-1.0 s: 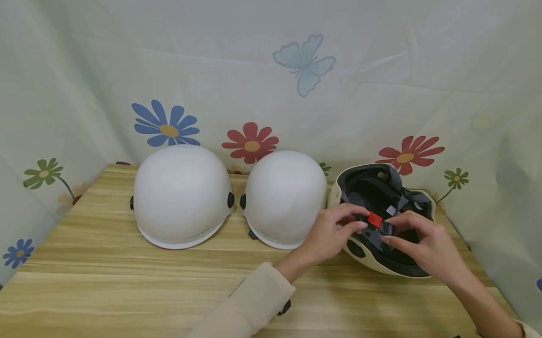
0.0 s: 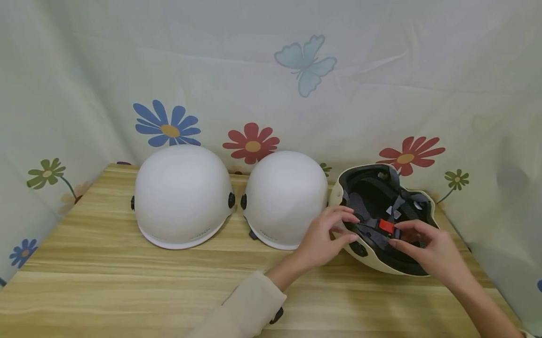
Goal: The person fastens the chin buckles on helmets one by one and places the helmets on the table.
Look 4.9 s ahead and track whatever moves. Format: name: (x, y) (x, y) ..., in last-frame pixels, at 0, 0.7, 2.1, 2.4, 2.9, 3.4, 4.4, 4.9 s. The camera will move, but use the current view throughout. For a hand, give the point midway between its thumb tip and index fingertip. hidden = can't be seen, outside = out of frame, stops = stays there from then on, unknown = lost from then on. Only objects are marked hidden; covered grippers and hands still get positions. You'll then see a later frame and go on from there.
beige helmet: (387, 220) (388, 220) (381, 212) (387, 213) (385, 213) (392, 215) (399, 218) (403, 216)
left hand: (350, 229) (339, 234) (346, 229) (346, 229) (351, 239) (358, 243) (354, 239) (350, 238)
right hand: (384, 233) (381, 257) (394, 221) (404, 213) (403, 217) (408, 217) (433, 213) (447, 220)

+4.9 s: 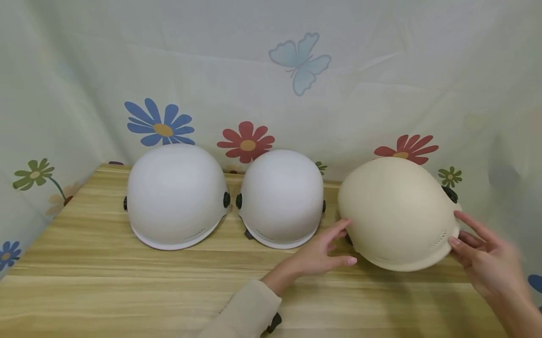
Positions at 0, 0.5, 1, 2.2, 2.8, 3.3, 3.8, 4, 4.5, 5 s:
beige helmet: (398, 214) (389, 214) (383, 221) (373, 210) stops
left hand: (346, 236) (343, 234) (343, 238) (342, 231) (335, 232) (317, 235) (278, 235) (264, 231) (246, 215) (244, 217)
right hand: (441, 217) (426, 226) (414, 244) (395, 235) (395, 236) (387, 233) (383, 234) (379, 236) (352, 241) (329, 238)

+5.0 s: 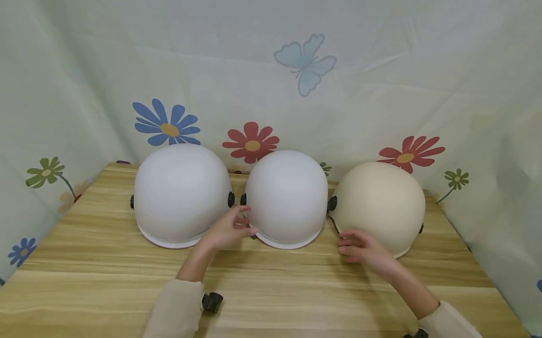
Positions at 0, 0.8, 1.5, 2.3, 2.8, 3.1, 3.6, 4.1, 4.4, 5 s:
white helmet: (286, 199) (286, 199) (287, 199) (290, 195) (293, 191) (294, 189) (297, 187) (301, 186) stops
left hand: (248, 216) (247, 218) (246, 214) (249, 208) (253, 204) (255, 199) (256, 192) (270, 189) (275, 196) (275, 195)
right hand: (333, 239) (318, 228) (318, 230) (317, 228) (316, 229) (316, 228) (327, 213) (332, 205) (334, 206) (328, 186)

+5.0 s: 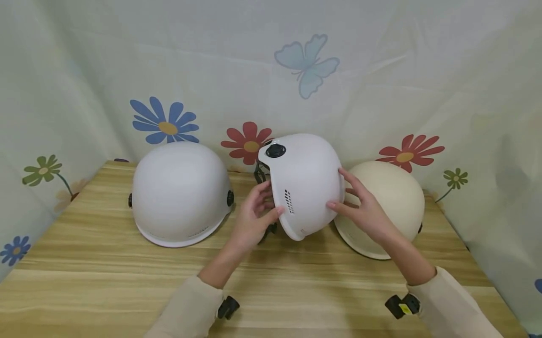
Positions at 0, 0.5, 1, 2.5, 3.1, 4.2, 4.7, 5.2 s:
white helmet: (302, 186) (305, 187) (300, 187) (303, 200) (296, 207) stops
left hand: (274, 194) (288, 205) (289, 225) (289, 247) (236, 190) (227, 193) (235, 203) (228, 202)
right hand: (327, 185) (332, 190) (331, 192) (339, 189) (334, 206) stops

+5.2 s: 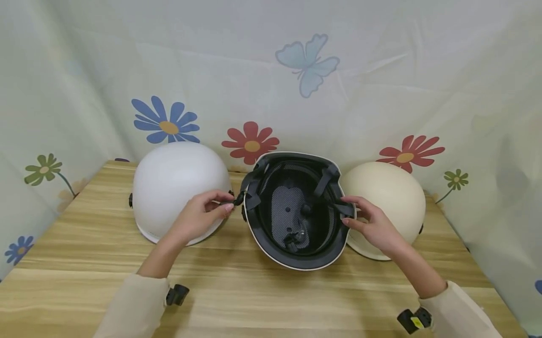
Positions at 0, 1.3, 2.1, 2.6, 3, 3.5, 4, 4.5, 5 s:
left hand: (229, 203) (236, 179) (252, 196) (254, 207) (253, 206) (252, 206) (255, 210) (261, 214) (262, 214)
right hand: (335, 209) (334, 209) (333, 211) (334, 210) (340, 199) (303, 221) (290, 236) (286, 241) (285, 243)

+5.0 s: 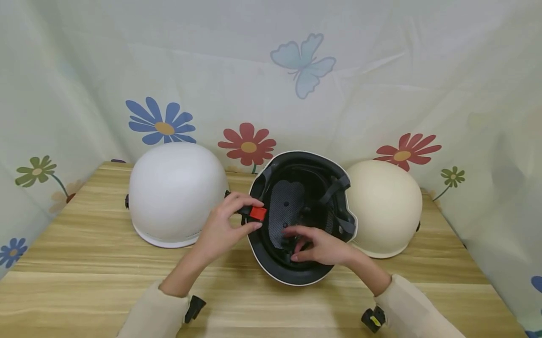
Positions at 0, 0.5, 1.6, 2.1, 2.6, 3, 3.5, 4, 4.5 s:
white helmet: (300, 217) (299, 217) (291, 204) (291, 200) stops
left hand: (257, 215) (254, 215) (250, 210) (251, 207) (262, 208) (273, 215) (278, 217) stops
right hand: (281, 243) (282, 242) (314, 220) (318, 217) (314, 213) (308, 214) (299, 219) stops

